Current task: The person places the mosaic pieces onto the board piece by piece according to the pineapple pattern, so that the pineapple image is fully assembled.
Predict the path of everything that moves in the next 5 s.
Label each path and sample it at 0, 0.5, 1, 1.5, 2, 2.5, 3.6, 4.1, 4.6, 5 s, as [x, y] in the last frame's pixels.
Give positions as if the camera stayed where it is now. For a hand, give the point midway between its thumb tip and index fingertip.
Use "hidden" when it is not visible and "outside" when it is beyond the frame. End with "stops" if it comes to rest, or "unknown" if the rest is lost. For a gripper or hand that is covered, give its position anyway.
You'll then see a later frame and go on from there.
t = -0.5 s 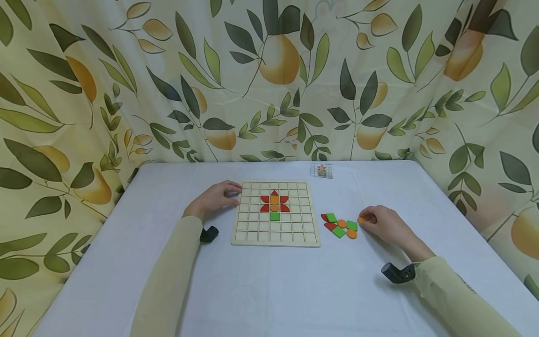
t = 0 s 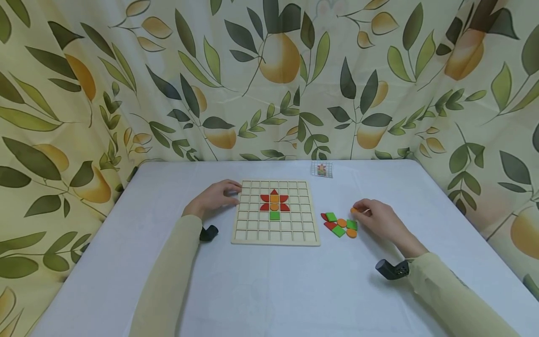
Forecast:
orange round mosaic piece: [354, 211] [337, 206] [305, 211] [288, 216] stops
right hand: [362, 212] [344, 208] [311, 211] [295, 215] [293, 216] [293, 215] [353, 220] [352, 223] stops

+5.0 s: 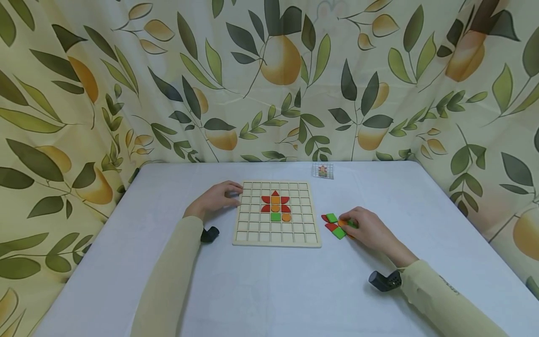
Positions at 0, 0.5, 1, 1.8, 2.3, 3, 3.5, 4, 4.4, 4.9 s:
orange round mosaic piece: [342, 223] [341, 220] [333, 211] [280, 210] [266, 216] stops
right hand: [350, 223] [349, 220] [341, 211] [288, 211] [273, 217] [276, 216] [317, 217] [357, 231] [360, 235] [359, 235]

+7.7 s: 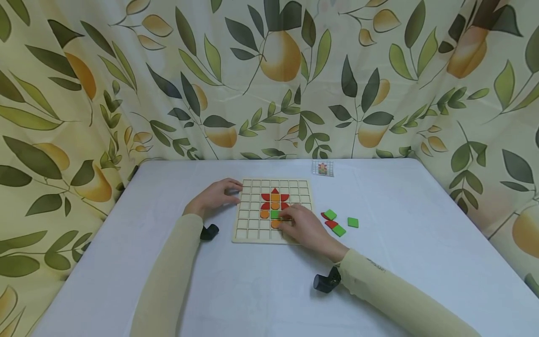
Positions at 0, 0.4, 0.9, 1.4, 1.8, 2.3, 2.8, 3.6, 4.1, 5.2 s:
green square mosaic piece: [353, 222] [353, 222] [353, 222] [353, 222] [353, 222] [352, 220] [338, 212] [280, 217] [266, 222] [264, 224]
right hand: [287, 221] [314, 218] [347, 218] [363, 223] [364, 221] [360, 220] [345, 213] [289, 217] [274, 223] [285, 220]

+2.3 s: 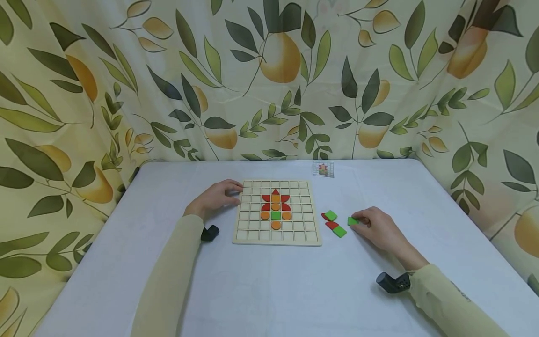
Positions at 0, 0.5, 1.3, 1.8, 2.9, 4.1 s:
green square mosaic piece: [353, 221] [338, 213] [281, 217] [267, 223] stops
right hand: [361, 221] [346, 214] [289, 218] [274, 224] [285, 221] [351, 226]

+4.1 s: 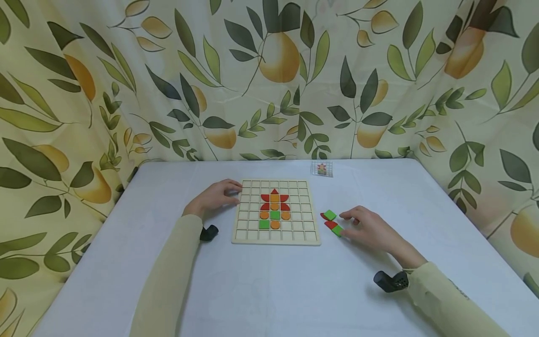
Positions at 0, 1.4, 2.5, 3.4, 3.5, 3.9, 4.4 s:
green square mosaic piece: [338, 230] [340, 232] [329, 219] [289, 226] stops
right hand: [350, 225] [349, 233] [336, 220] [297, 226] [295, 226] [294, 225] [309, 216]

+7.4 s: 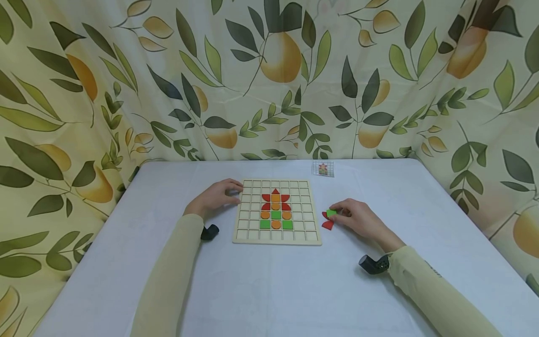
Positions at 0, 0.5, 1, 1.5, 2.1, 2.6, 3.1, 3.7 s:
green square mosaic piece: [331, 213] [327, 210] [295, 220] [277, 233] stops
right hand: [339, 214] [333, 210] [303, 221] [284, 234] [285, 236] [311, 216] [343, 214] [337, 214]

